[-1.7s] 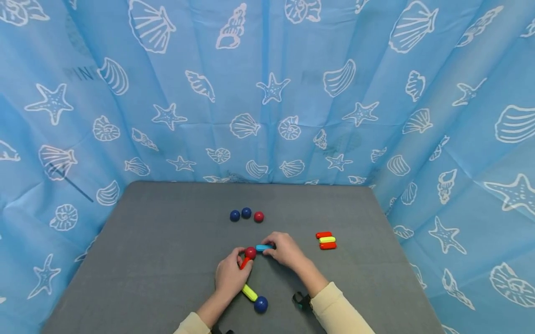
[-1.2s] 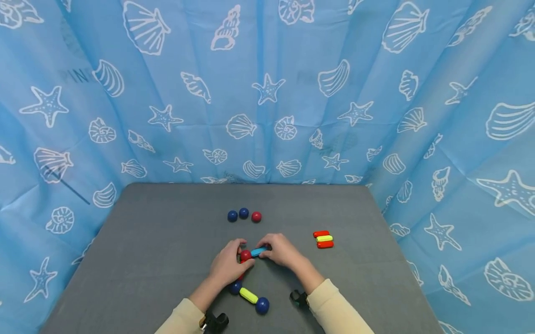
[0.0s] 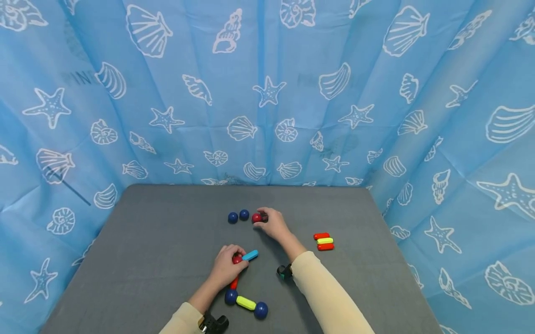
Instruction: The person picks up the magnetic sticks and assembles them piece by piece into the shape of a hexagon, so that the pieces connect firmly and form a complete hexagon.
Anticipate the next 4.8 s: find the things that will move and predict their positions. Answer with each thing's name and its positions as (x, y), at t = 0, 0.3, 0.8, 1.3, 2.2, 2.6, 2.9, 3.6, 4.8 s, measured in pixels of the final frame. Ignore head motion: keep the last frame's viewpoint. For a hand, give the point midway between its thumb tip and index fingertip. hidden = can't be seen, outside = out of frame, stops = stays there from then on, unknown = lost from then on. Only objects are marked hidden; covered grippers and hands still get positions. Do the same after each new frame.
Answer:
red magnetic ball: (257, 218) (257, 218) (259, 220) (265, 231) (259, 250) (256, 245) (256, 245) (256, 246) (250, 245)
red magnetic stick: (325, 247) (325, 247) (325, 247) (325, 247) (325, 247) (325, 247) (325, 247) (326, 246) (288, 245)
dark blue magnetic ball: (231, 297) (231, 297) (231, 297) (231, 297) (230, 301) (236, 299) (236, 299) (236, 299) (241, 302)
yellow magnetic stick: (246, 302) (246, 302) (246, 302) (246, 302) (246, 305) (252, 301) (252, 301) (252, 301) (257, 300)
dark blue magnetic ball: (261, 311) (261, 311) (261, 311) (261, 311) (262, 311) (268, 304) (268, 303) (268, 303) (273, 298)
left hand: (251, 259) (252, 259) (252, 259) (251, 259) (256, 258) (254, 254) (254, 254) (254, 254) (255, 247)
right hand: (261, 217) (261, 218) (263, 220) (268, 231) (264, 250) (274, 247) (296, 245) (329, 246) (292, 247)

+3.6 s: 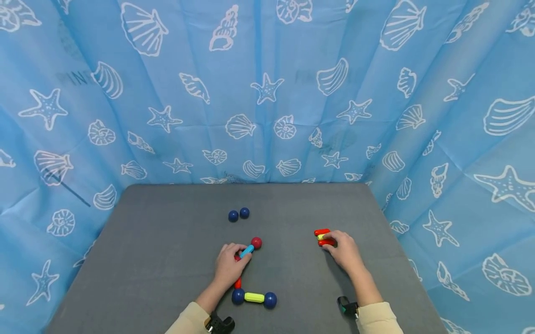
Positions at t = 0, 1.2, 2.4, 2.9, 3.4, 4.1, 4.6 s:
red magnetic ball: (257, 243) (251, 242) (245, 245) (241, 245) (235, 246) stops
red magnetic stick: (326, 242) (288, 241) (259, 243) (253, 244) (248, 244) stops
red magnetic ball: (237, 256) hidden hidden hidden (226, 278) stops
dark blue magnetic ball: (238, 296) (242, 299) (243, 304) stops
right hand: (330, 242) (292, 244) (262, 244) (259, 244) (262, 222) (250, 212) (256, 217)

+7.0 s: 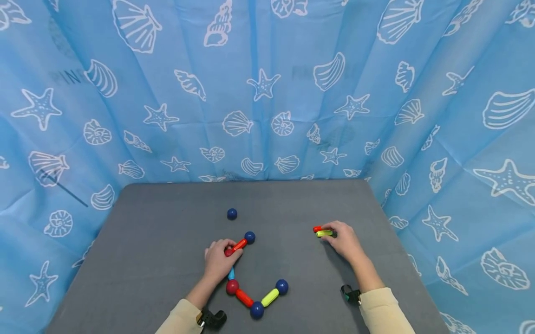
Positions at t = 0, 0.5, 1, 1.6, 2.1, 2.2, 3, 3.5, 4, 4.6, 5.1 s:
light blue magnetic stick: (231, 272) (231, 272) (231, 272) (231, 272) (231, 272) (231, 272) (224, 277) (218, 285) (227, 286) stops
red magnetic ball: (229, 251) (228, 252) (227, 252) (227, 253) (226, 253) (227, 253) hidden hidden (221, 275) stops
dark blue magnetic ball: (250, 238) (250, 238) (250, 238) (250, 238) (248, 238) (248, 238) (238, 240) (228, 244) stops
yellow magnetic stick: (324, 233) (326, 236) (321, 239) (286, 231) (264, 231) (261, 234) (251, 240) (241, 243) stops
dark blue magnetic ball: (232, 213) (232, 213) (232, 213) (232, 213) (232, 213) (232, 213) (232, 213) (232, 213) (232, 213) (247, 221) (263, 238)
red magnetic ball: (232, 287) (232, 287) (232, 287) (232, 287) (232, 287) (232, 287) (229, 293) (226, 300) (234, 304) stops
red magnetic stick: (244, 298) (244, 298) (244, 298) (244, 298) (244, 298) (244, 298) (243, 302) (242, 306) (251, 309) stops
dark blue magnetic ball: (257, 310) (257, 310) (257, 310) (257, 310) (257, 310) (257, 310) (257, 312) (258, 311) (267, 315) stops
dark blue magnetic ball: (282, 287) (282, 287) (282, 287) (282, 287) (282, 287) (282, 287) (278, 283) (274, 279) (282, 281) stops
right hand: (327, 234) (332, 239) (326, 241) (292, 234) (271, 234) (268, 235) (261, 241) (258, 217) (239, 213) (251, 220) (268, 238)

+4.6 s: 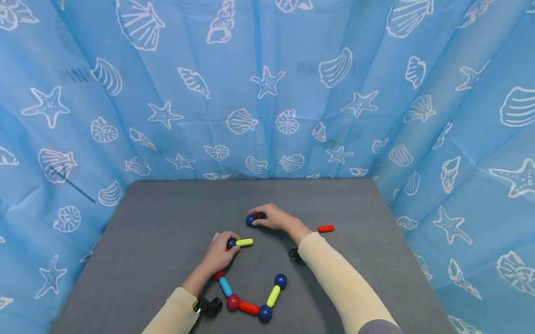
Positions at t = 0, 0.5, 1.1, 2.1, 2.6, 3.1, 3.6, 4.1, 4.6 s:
dark blue magnetic ball: (251, 220) (267, 237) (264, 243) stops
red magnetic stick: (326, 228) (326, 228) (326, 228) (324, 230) (299, 232) (278, 247) (273, 250) (274, 253) (275, 255)
dark blue magnetic ball: (265, 314) (265, 314) (265, 314) (265, 314) (265, 314) (265, 314) (268, 311) (270, 308) (273, 306)
yellow magnetic stick: (273, 296) (273, 296) (273, 296) (273, 296) (273, 296) (280, 293) (278, 294) (275, 283) (278, 281)
left hand: (245, 243) (247, 243) (252, 244) (250, 238) (275, 277) (287, 297) (286, 297) (282, 288) (285, 285)
right hand: (255, 218) (272, 237) (273, 240) (328, 233) (304, 236) (283, 248) (278, 252) (279, 255) (281, 257)

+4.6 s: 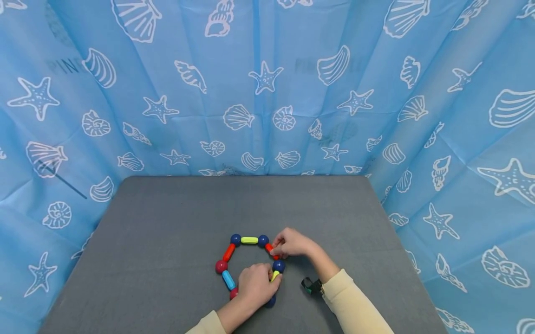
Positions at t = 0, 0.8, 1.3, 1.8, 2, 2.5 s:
light blue magnetic stick: (228, 280) (241, 269) (243, 255) (242, 248) stops
red magnetic ball: (222, 266) (237, 256) (241, 246) (245, 236) stops
red magnetic stick: (229, 252) (243, 244) (254, 230) (254, 227) stops
dark blue magnetic ball: (236, 239) (250, 232) (261, 224) (264, 220) stops
yellow magnetic stick: (249, 240) (264, 235) (273, 230) (275, 226) stops
dark blue magnetic ball: (263, 240) (277, 238) (285, 234) (287, 232) stops
red magnetic stick: (272, 250) (284, 250) (288, 251) (288, 247) stops
red magnetic ball: (234, 294) (250, 283) (244, 268) (241, 263) stops
red magnetic stick: hidden (264, 289) (257, 279) (254, 273) stops
dark blue magnetic ball: (271, 301) (279, 293) (270, 287) (266, 282) stops
yellow magnetic stick: (275, 276) (287, 277) (281, 276) (278, 271) stops
dark blue magnetic ball: (278, 266) (292, 263) (291, 264) (289, 261) stops
left hand: (281, 280) (253, 258) (258, 253) (254, 246) stops
right hand: (277, 253) (292, 246) (285, 255) (283, 251) (283, 249) (284, 247)

